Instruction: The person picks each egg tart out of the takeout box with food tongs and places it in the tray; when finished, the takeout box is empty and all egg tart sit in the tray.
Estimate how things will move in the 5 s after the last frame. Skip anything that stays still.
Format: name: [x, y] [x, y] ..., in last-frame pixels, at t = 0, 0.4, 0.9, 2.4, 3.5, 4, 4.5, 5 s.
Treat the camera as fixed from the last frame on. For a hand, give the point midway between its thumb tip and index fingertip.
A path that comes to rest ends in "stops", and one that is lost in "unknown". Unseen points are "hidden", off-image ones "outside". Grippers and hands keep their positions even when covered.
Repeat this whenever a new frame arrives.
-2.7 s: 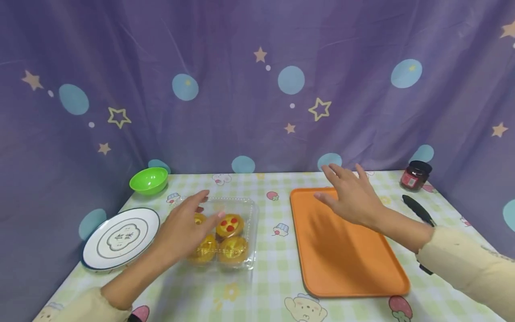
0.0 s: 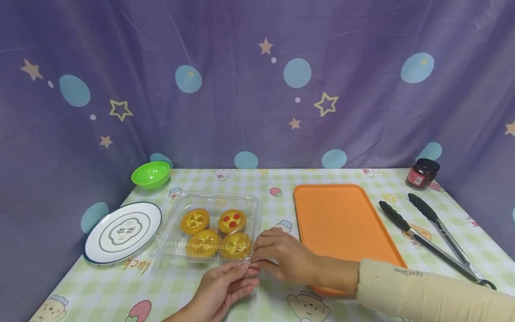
clear plastic takeout box with hinged lid: [211, 227] [212, 227] [213, 228] [208, 224] [208, 210] [210, 205] [214, 202] [216, 202]
right hand: [246, 263] [247, 264] [245, 260] [238, 246] [240, 168] [245, 147] [252, 136] [253, 137]

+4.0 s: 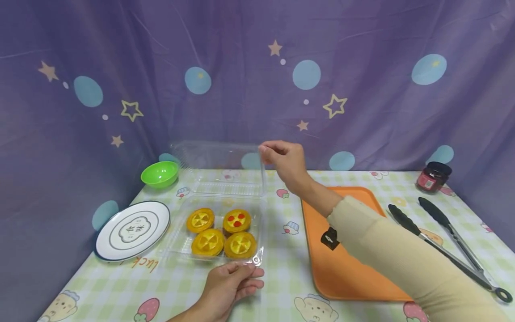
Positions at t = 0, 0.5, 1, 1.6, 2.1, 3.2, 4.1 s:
left hand: [251, 266] [251, 266] [251, 266] [251, 266] [251, 265] [251, 265] [240, 261]
right hand: [254, 148] [260, 137] [261, 138] [262, 153] [263, 167] [267, 167] [318, 166]

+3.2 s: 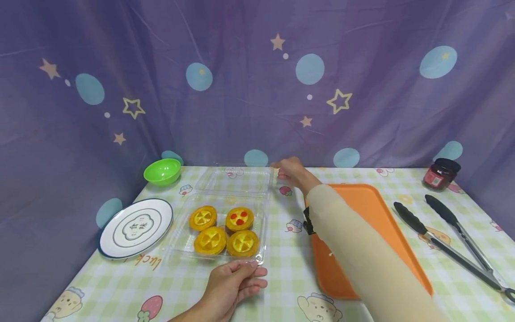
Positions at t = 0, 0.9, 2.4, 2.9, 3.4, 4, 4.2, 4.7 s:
metal tongs with black tips: [451, 241] [451, 241] [451, 241] [451, 241] [451, 239] [454, 241] [454, 235] [425, 213]
left hand: [254, 263] [242, 259] [158, 231] [168, 237] stops
right hand: [270, 164] [322, 163] [440, 206] unknown

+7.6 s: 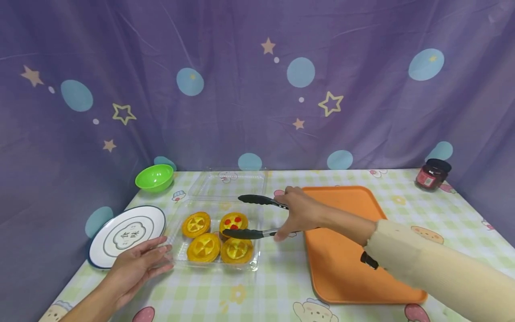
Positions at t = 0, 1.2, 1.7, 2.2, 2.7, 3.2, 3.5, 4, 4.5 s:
metal tongs with black tips: [283, 219] [267, 224] [265, 221] [263, 221] [262, 221] [263, 212] [272, 208] [293, 205] [333, 197]
egg tart with red fruit topping: [233, 224] [233, 224] [231, 225] [230, 224] [230, 224] [226, 212] [235, 207] [255, 202] [292, 187]
right hand: [268, 219] [258, 228] [257, 227] [256, 229] [256, 231] [253, 216] [264, 210] [288, 206] [325, 199]

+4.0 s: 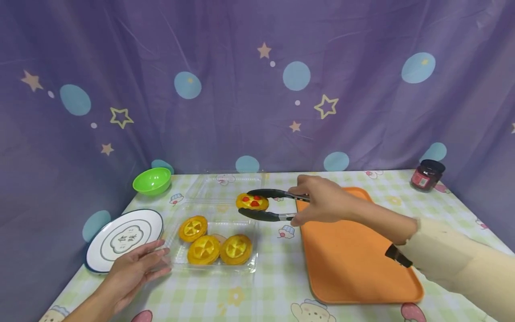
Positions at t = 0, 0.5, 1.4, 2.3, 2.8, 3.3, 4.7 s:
metal tongs with black tips: [290, 206] [329, 198] [369, 214] [366, 218] [363, 210] [338, 216] [281, 234]
egg tart with red fruit topping: [252, 203] [288, 188] [329, 202] [326, 207] stops
right hand: [284, 207] [321, 200] [356, 213] [354, 217] [352, 210] [327, 215] [271, 235]

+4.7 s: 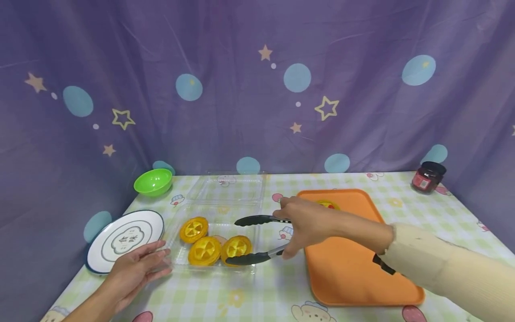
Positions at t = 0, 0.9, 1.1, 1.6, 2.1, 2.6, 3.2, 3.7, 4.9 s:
metal tongs with black tips: [282, 235] [272, 233] [268, 235] [263, 241] [264, 242] [267, 232] [281, 214] [307, 207] [394, 202]
egg tart with yellow topping: [236, 250] [236, 250] [236, 250] [236, 249] [235, 250] [237, 238] [248, 215] [272, 203] [357, 191]
right hand: [272, 236] [267, 241] [263, 243] [259, 250] [260, 251] [262, 241] [272, 217] [297, 207] [380, 203]

